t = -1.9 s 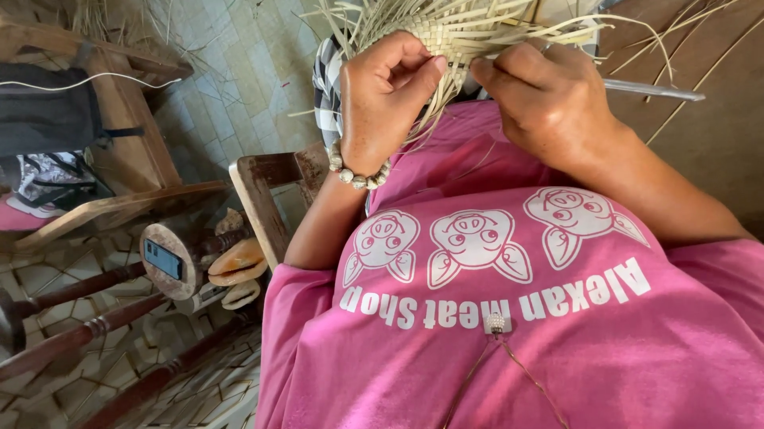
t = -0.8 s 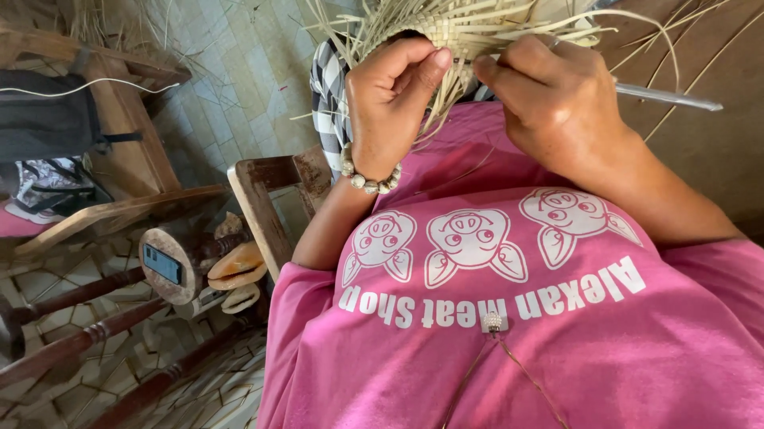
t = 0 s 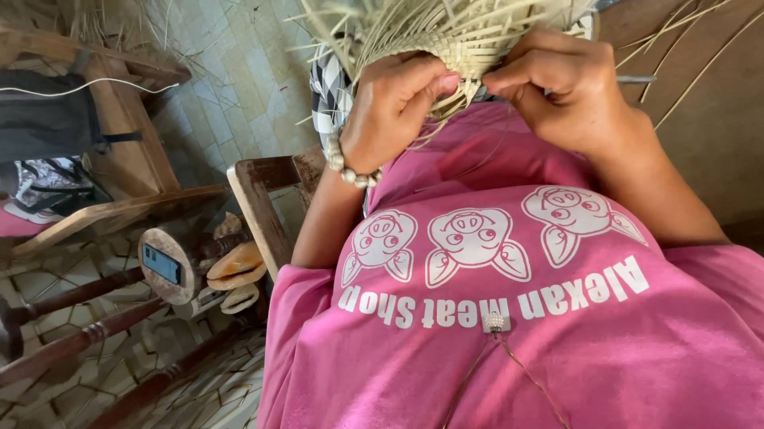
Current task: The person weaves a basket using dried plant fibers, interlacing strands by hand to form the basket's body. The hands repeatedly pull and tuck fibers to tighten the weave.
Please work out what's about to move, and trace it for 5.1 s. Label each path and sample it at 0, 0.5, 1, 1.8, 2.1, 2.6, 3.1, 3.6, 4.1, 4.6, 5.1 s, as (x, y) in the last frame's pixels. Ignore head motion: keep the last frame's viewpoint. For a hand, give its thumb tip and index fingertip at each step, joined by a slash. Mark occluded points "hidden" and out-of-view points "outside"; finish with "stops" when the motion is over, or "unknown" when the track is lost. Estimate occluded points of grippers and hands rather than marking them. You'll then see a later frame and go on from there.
woven straw basket: (456, 40) (469, 32) (463, 27) (471, 18) outside (485, 10) outside outside outside outside outside
left hand: (458, 76)/(448, 89) (470, 65)/(461, 70) (461, 60)/(450, 88) (454, 64)/(479, 58) (458, 60)/(480, 62) (460, 82)/(474, 86) (439, 106)/(460, 103) (458, 113)/(427, 105) (484, 83)/outside (373, 20)/outside outside/(469, 2)
right hand: (497, 72)/(492, 83) (503, 60)/(506, 70) (510, 67)/(503, 75) (499, 65)/(508, 69) (499, 70)/(502, 74) (499, 83)/(500, 85) outside/(495, 7) outside outside outside (494, 7)/(500, 19)

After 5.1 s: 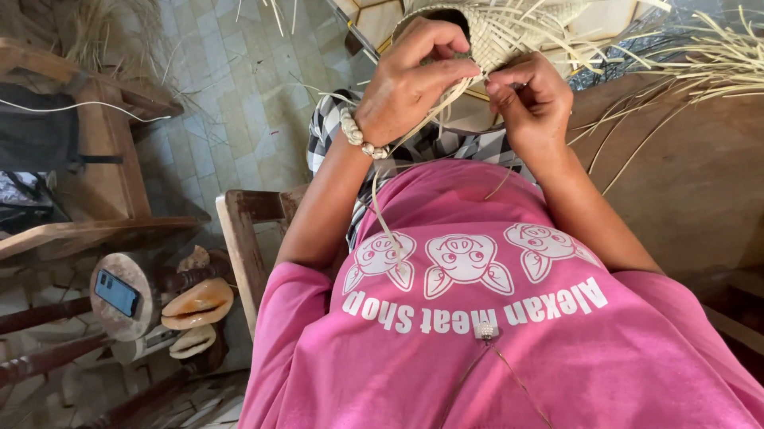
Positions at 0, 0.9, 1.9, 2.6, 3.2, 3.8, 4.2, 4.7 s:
woven straw basket: (482, 33) (472, 45) (472, 61) (476, 64) (475, 69) stops
left hand: (465, 61)/(475, 69) (445, 121)/(440, 130) (454, 98)/(455, 103) (459, 93)/(462, 97) (467, 98)/(477, 84) (465, 100)/(475, 88) (463, 96)/(478, 82) (462, 100)/(470, 89)
right hand: (488, 77)/(493, 86) (491, 87)/(488, 88) (499, 91)/(496, 85) (493, 98)/(496, 100) (490, 102)/(494, 107) (494, 102)/(498, 108) (499, 106)/(493, 109) (489, 106)/(498, 110)

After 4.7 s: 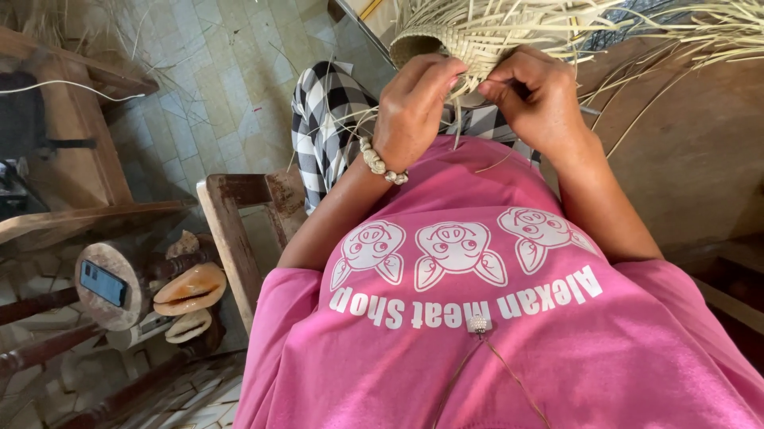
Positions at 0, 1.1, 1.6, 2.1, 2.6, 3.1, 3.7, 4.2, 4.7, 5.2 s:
woven straw basket: (470, 43) (477, 48) (482, 49) (487, 60) (475, 67) (466, 27) (453, 42) (445, 42) (409, 26) (386, 20)
slim metal weaving tool: (587, 110) (613, 123) (642, 117) (654, 128) (668, 123) (583, 74) (607, 43) (638, 36) (646, 45) (640, 44)
left hand: (452, 74)/(461, 61) (466, 81)/(456, 79) (486, 64)/(439, 93) (486, 82)/(433, 101) (480, 82)/(432, 110) (448, 41)/(458, 68) (433, 53)/(418, 87) (422, 55)/(398, 92) (399, 43)/(393, 81) (390, 36)/(375, 58)
right hand: (482, 80)/(492, 84) (511, 80)/(498, 85) (525, 89)/(507, 90) (540, 103)/(504, 97) (554, 113)/(506, 97) (525, 79)/(548, 55) (557, 12)/(563, 26) (599, 0)/(599, 18) (618, 15)/(619, 33) (606, 33)/(609, 33)

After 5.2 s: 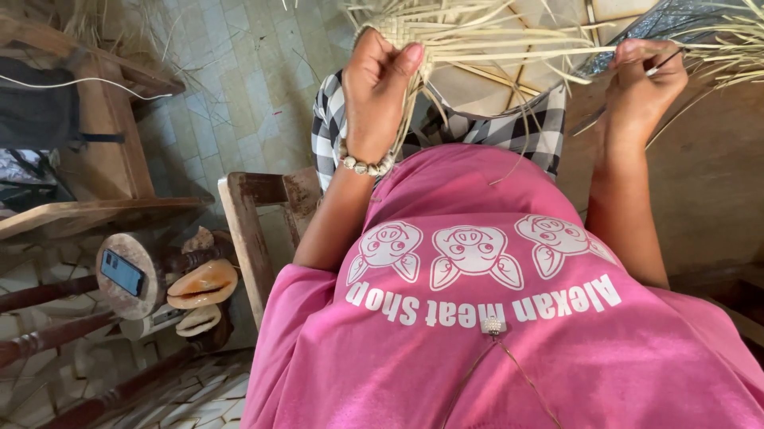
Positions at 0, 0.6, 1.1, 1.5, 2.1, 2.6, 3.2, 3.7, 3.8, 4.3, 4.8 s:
woven straw basket: (413, 33) (480, 64) (478, 46) (475, 49) (487, 52) (484, 56) (480, 59) (479, 62) (478, 62) stops
slim metal weaving tool: (660, 64) (735, 9) (708, 47) (679, 86) (641, 139) (628, 142) (612, 123) (608, 117) (606, 119) (614, 125) (604, 122)
left hand: (417, 48)/(401, 69) (429, 46)/(420, 64) (446, 46)/(429, 28) (445, 42)/(438, 67) (468, 68)/(449, 79) (466, 71)/(455, 79) (457, 72)/(443, 98) (433, 63)/(419, 110) (433, 65)/(418, 110) (436, 67)/(414, 111) (443, 76)/(435, 112)
right hand: (627, 53)/(630, 53) (723, 31)/(742, 3) (607, 176)/(569, 178) (510, 65)/(502, 60) (529, 75)/(506, 60) (517, 78)/(496, 64) (510, 81)/(483, 77) (500, 84)/(487, 83) (501, 83)/(488, 82) (502, 84)/(486, 80) (497, 84)/(478, 82)

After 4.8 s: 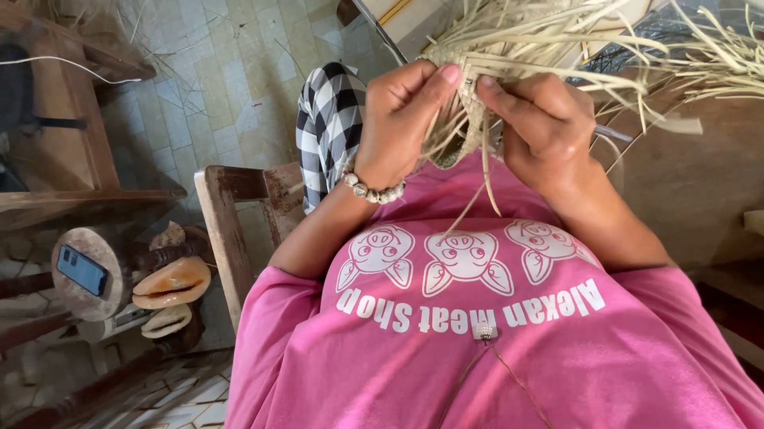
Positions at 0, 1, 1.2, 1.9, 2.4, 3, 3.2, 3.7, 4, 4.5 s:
woven straw basket: (482, 67) (478, 74) (479, 71) (478, 72) (478, 78) (470, 84) (474, 83) (474, 82) (479, 83) (471, 80)
slim metal weaving tool: (609, 132) (599, 141) (613, 138) (602, 138) (634, 160) (598, 146) (609, 130) (637, 108) (647, 106) hidden
left hand: (452, 78)/(441, 114) (443, 85)/(433, 119) (437, 79)/(427, 122) (443, 79)/(412, 124) (453, 90)/(426, 134) (444, 93)/(420, 138) (446, 95)/(422, 132) (458, 109)/(442, 120) (447, 106)/(448, 116) (449, 104)/(452, 119)
right hand: (504, 89)/(485, 85) (490, 98)/(481, 93) (500, 93)/(484, 90) (497, 93)/(485, 97) (497, 102)/(492, 114) (487, 104)/(481, 110) (490, 101)/(480, 101) (508, 104)/(494, 116) (501, 107)/(502, 118) (514, 98)/(493, 110)

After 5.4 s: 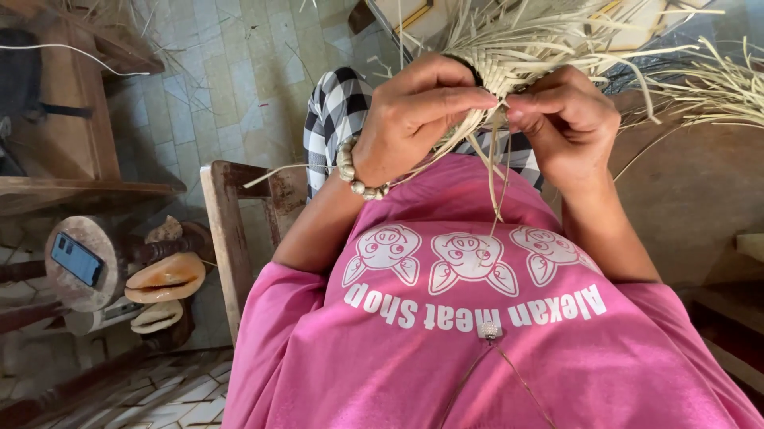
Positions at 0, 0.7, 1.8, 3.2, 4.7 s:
woven straw basket: (497, 60) (478, 52) (471, 36) (484, 55) (481, 62)
left hand: (473, 96)/(493, 93) (442, 137)/(445, 136) (519, 82)/(526, 74) (449, 84)/(451, 87) (469, 88)/(469, 90)
right hand: (510, 102)/(511, 103) (496, 80)/(500, 79) (492, 104)/(500, 95) (496, 96)/(502, 94) (489, 102)/(490, 102)

